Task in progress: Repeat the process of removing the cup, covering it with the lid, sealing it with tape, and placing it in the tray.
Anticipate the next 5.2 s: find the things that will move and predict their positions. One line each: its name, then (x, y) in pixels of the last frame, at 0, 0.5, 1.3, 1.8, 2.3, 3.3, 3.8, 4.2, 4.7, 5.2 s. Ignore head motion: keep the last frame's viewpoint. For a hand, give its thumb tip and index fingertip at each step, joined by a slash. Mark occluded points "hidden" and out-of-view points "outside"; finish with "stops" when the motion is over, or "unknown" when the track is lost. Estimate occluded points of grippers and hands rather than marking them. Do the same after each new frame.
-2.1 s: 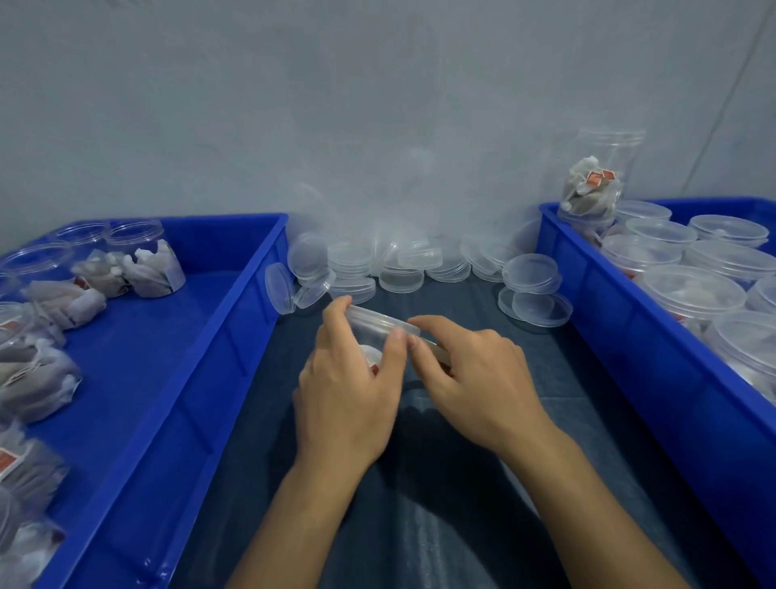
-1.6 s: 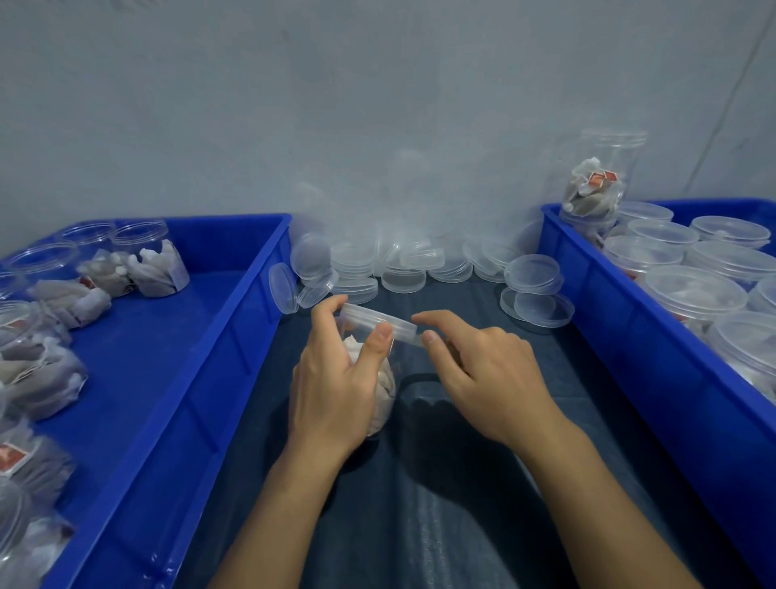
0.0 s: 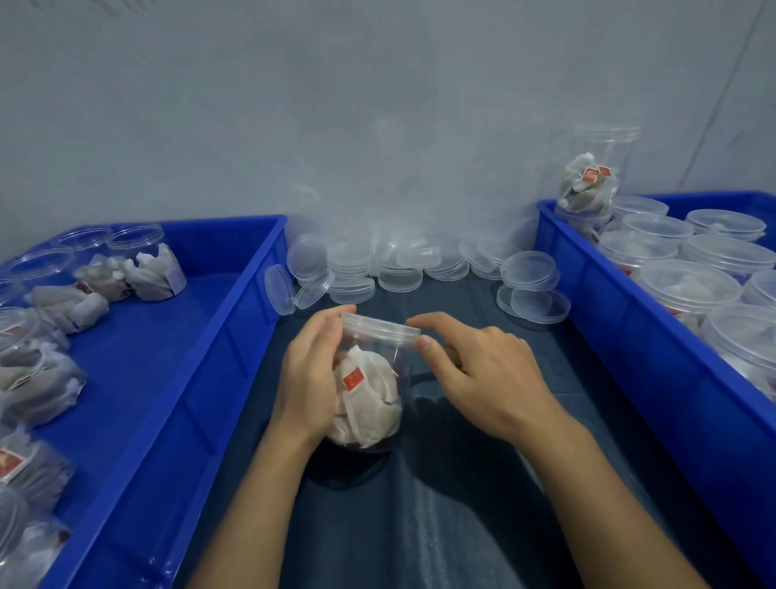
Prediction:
clear lidded jar of tea bags: (370, 381) (372, 376) (371, 373) (374, 374) (367, 368) (367, 370) (369, 368) (366, 367) (365, 366) (366, 381)
roll of clear tape: (444, 347) (436, 349) (445, 345) (436, 341) (429, 335) (427, 345) hidden hidden hidden (444, 355)
left hand: (333, 319)/(358, 309) (347, 310)/(348, 321) (386, 330)/(360, 322) (393, 334)/(366, 323) (377, 322)/(350, 304) (394, 334)/(361, 310) (412, 340)/(365, 318) (415, 341)/(358, 315) (416, 341)/(359, 316) (397, 336)/(367, 336)
right hand: (422, 338)/(411, 322) (414, 334)/(415, 330) (423, 333)/(412, 315) (420, 336)/(415, 322) (420, 338)/(407, 311) (410, 341)/(415, 328) (417, 338)/(442, 374) (417, 338)/(442, 373) (419, 339)/(451, 372) (419, 340)/(453, 371)

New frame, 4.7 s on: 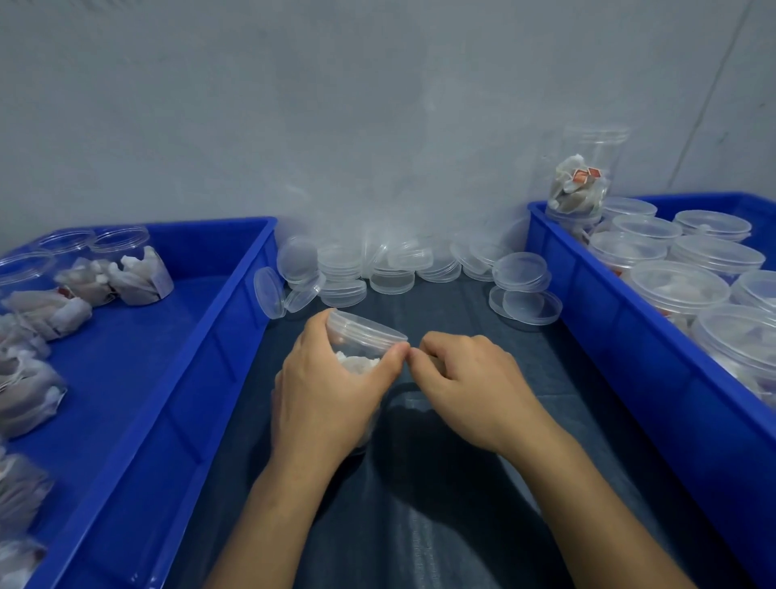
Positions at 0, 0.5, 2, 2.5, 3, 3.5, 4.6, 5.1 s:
clear lidded jar of tea bags: (356, 370) (357, 386) (380, 380) (377, 377) (380, 379) (379, 380) (384, 388) (390, 391)
roll of clear tape: hidden (437, 359) (445, 379) stops
left hand: (408, 345)/(350, 320) (389, 340)/(358, 339) (365, 322)/(373, 331) (377, 326)/(357, 316) (384, 327)/(361, 315) (383, 329)/(365, 319) (388, 337)/(379, 335) (379, 335)/(384, 338)
right hand: (411, 343)/(444, 375) (411, 344)/(446, 375) (431, 322)/(417, 315) (403, 343)/(408, 342) (414, 340)/(411, 346) (418, 336)/(413, 349) (419, 328)/(419, 328) (425, 326)/(411, 318)

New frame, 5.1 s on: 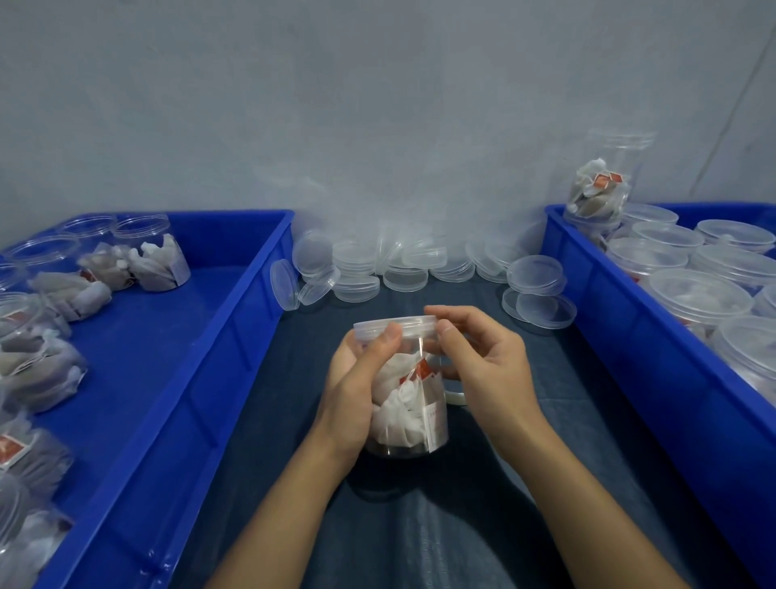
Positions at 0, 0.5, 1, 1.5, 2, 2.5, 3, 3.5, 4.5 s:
clear lidded jar of tea bags: (403, 386) (405, 387) (407, 387) (407, 386) (405, 384) (440, 357) (621, 162) (703, 165) hidden
left hand: (395, 330)/(398, 334) (390, 330)/(396, 334) (400, 329)/(396, 321) (394, 335)/(396, 335) (397, 340)/(391, 320) (416, 296)/(423, 280) (567, 214)/(565, 184) (653, 207)/(667, 176) (495, 228)/(508, 206)
right hand: (441, 323)/(427, 315) (436, 328)/(419, 304) (440, 324)/(421, 305) (431, 333)/(416, 307) (421, 330)/(413, 313) (410, 303)/(418, 271) (617, 78)/(640, 76) (715, 111)/(741, 111) (688, 92)/(702, 64)

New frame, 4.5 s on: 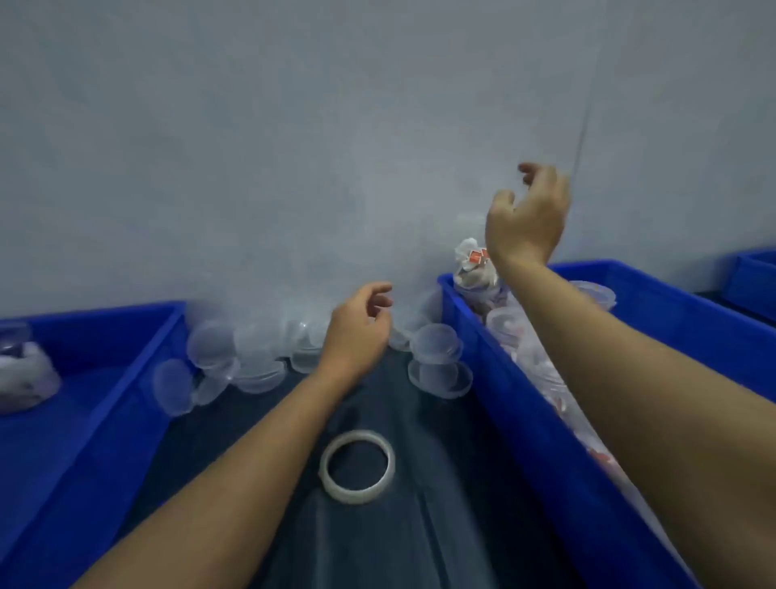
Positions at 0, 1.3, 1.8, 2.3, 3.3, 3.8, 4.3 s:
clear jar of tea bags with white label: (17, 368) (17, 368) hidden hidden (213, 435) (206, 439) (262, 457)
clear round plastic lid: (215, 383) (215, 383) (215, 383) (215, 383) (230, 368) (238, 360) (282, 413)
left hand: (381, 312)/(391, 291) (155, 452)/(110, 415) unknown
right hand: (513, 196)/(521, 174) (39, 326)/(5, 320) unknown

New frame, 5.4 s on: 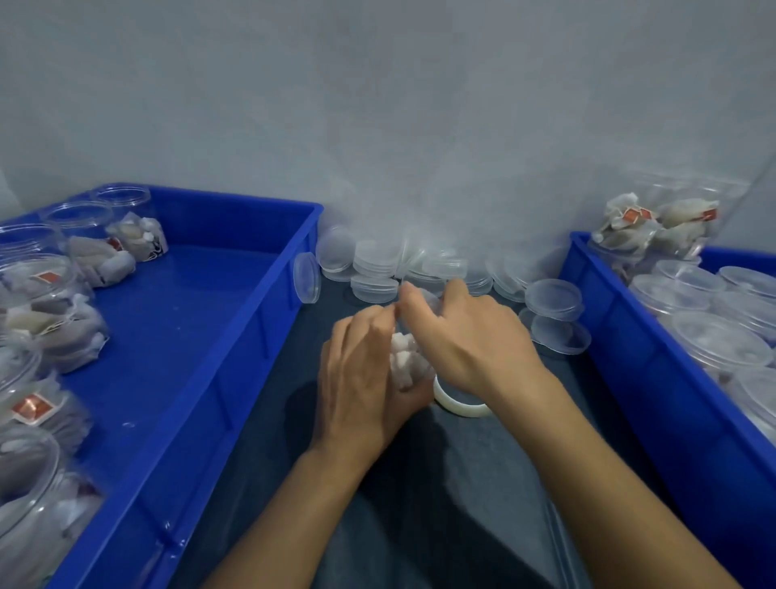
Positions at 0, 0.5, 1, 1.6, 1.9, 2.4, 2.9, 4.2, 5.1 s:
roll of clear tape: (464, 390) (461, 376) (460, 333) (469, 335) (434, 343) (405, 324) (403, 324) hidden hidden
clear jar of tea bags with white label: (410, 352) (379, 331) (379, 326) (379, 326) (379, 326) (373, 342) (371, 343) (406, 387) (421, 374)
clear round plastic lid: (420, 304) (378, 305) (379, 306) (379, 306) (379, 306) (375, 305) (374, 305) (418, 332) (431, 322)
left hand: (437, 375)/(396, 308) (418, 356)/(344, 296) (416, 336)/(417, 325) (422, 344)/(423, 353) (384, 348)/(381, 354) (366, 340)/(366, 342) (367, 329)/(337, 312) (390, 314)/(400, 332) (448, 370)/(401, 317)
right hand: (410, 285)/(435, 310) (449, 386)/(467, 396) (445, 367)/(453, 370) (455, 354)/(464, 340) (418, 347)/(411, 307) (426, 349)/(419, 335) (412, 338)/(417, 339) (446, 340)/(427, 333) (467, 331)/(445, 317)

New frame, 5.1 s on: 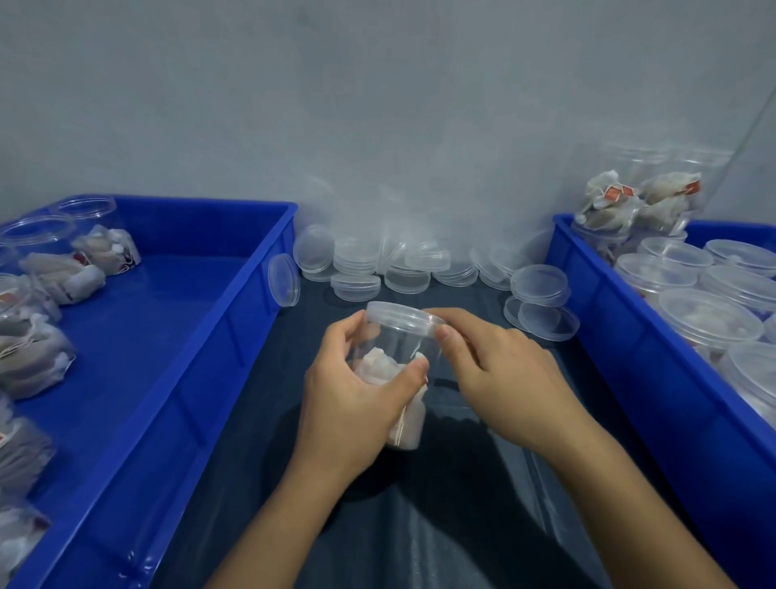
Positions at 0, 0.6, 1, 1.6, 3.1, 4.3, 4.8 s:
clear jar of tea bags with white label: (394, 374) (390, 387) (392, 398) (399, 399) (391, 400) (392, 411) (393, 414)
clear round plastic lid: (404, 318) (396, 329) (404, 335) (407, 338) (399, 336) (406, 347) (398, 349)
left hand: (424, 367)/(375, 315) (395, 323)/(382, 338) (386, 318)/(398, 351) (417, 336)/(397, 315) (390, 320)/(383, 318) (381, 324)/(401, 337) (437, 356)/(375, 315)
right hand: (442, 326)/(420, 312) (444, 349)/(416, 321) (445, 343)/(433, 340) (439, 340)/(424, 333) (459, 350)/(440, 336) (452, 357)/(431, 340) (445, 366)/(428, 356)

